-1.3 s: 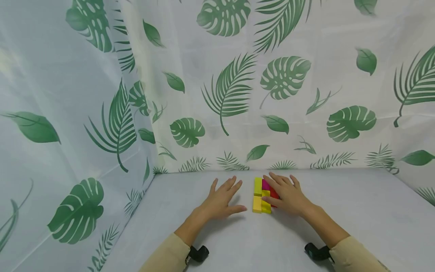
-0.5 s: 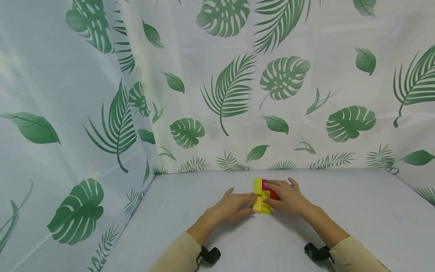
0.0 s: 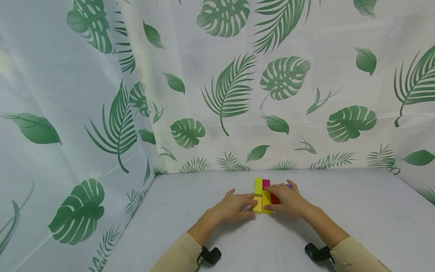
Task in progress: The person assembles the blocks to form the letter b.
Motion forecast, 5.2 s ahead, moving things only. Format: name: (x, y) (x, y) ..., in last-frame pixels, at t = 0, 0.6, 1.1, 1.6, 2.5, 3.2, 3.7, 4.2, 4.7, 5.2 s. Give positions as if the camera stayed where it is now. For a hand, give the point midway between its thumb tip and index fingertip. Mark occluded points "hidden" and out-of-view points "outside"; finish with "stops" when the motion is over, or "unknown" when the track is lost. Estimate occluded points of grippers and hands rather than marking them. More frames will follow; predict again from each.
light yellow rectangular block: (258, 205) (256, 206) (255, 208) (247, 207) (233, 212) (230, 216) (230, 217) (231, 220) (234, 225) (236, 225)
yellow arch block: (266, 202) (267, 202) (266, 203) (265, 205) (258, 212) (245, 208) (241, 204) stops
left hand: (264, 209) (262, 210) (262, 210) (254, 209) (240, 214) (236, 218) (236, 219) (238, 221) (241, 225) (244, 226)
right hand: (270, 199) (271, 202) (270, 203) (270, 207) (263, 214) (250, 210) (247, 206) stops

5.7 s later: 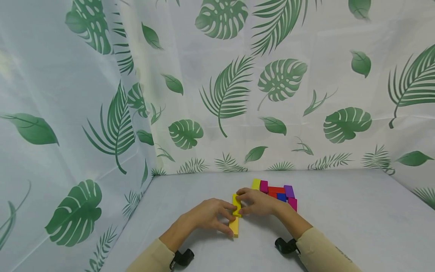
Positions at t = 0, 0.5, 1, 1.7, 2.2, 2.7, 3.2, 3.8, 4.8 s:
light yellow rectangular block: (234, 227) (233, 228) (232, 230) (232, 234) stops
yellow arch block: (236, 205) (233, 206) (232, 209) (232, 212) stops
left hand: (242, 227) (240, 229) (239, 231) (240, 234) stops
right hand: (244, 206) (241, 208) (239, 210) (239, 213) (239, 213) (239, 213) (239, 212) (241, 202) (253, 189)

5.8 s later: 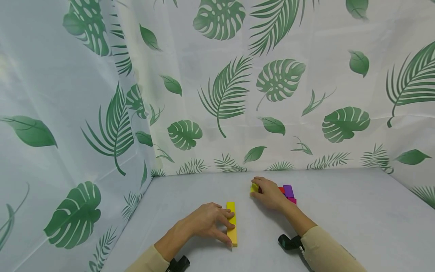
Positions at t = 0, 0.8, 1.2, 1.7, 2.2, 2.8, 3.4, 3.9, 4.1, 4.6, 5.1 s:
lemon yellow rectangular block: (254, 187) (254, 187) (254, 188) (254, 188) (249, 190) (245, 189) (243, 189) (242, 189) (240, 189) (236, 190) (235, 190)
right hand: (258, 186) (259, 188) (259, 188) (259, 189) (253, 191) (251, 191) (249, 190) (247, 192) (245, 193) (242, 191) (241, 191)

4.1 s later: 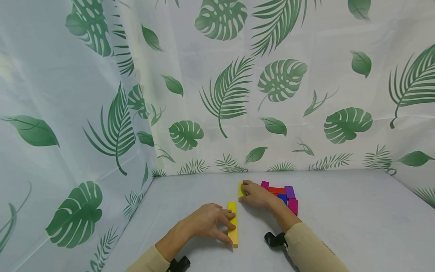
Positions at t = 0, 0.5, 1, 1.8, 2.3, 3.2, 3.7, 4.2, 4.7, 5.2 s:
lemon yellow rectangular block: (241, 190) (237, 190) (236, 190) (236, 192) (234, 193) stops
right hand: (246, 194) (243, 191) (242, 192) (242, 197) (240, 193) (238, 195) stops

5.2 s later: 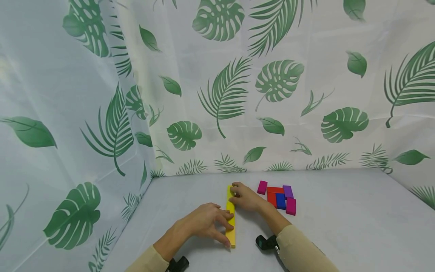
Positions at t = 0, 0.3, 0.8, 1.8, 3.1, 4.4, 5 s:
right hand: (236, 197) (236, 196) (236, 196) (237, 192) (251, 179) (264, 185) (266, 186)

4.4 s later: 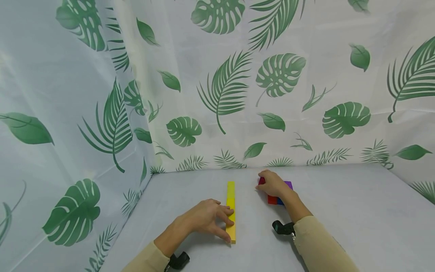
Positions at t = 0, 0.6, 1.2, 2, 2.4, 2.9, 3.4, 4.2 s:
magenta block: (262, 181) (262, 183) (257, 184) (247, 183) (244, 182) (242, 178) (240, 177) (238, 177)
right hand: (264, 181) (267, 182) (261, 183) (253, 184) (250, 183) (248, 178) stops

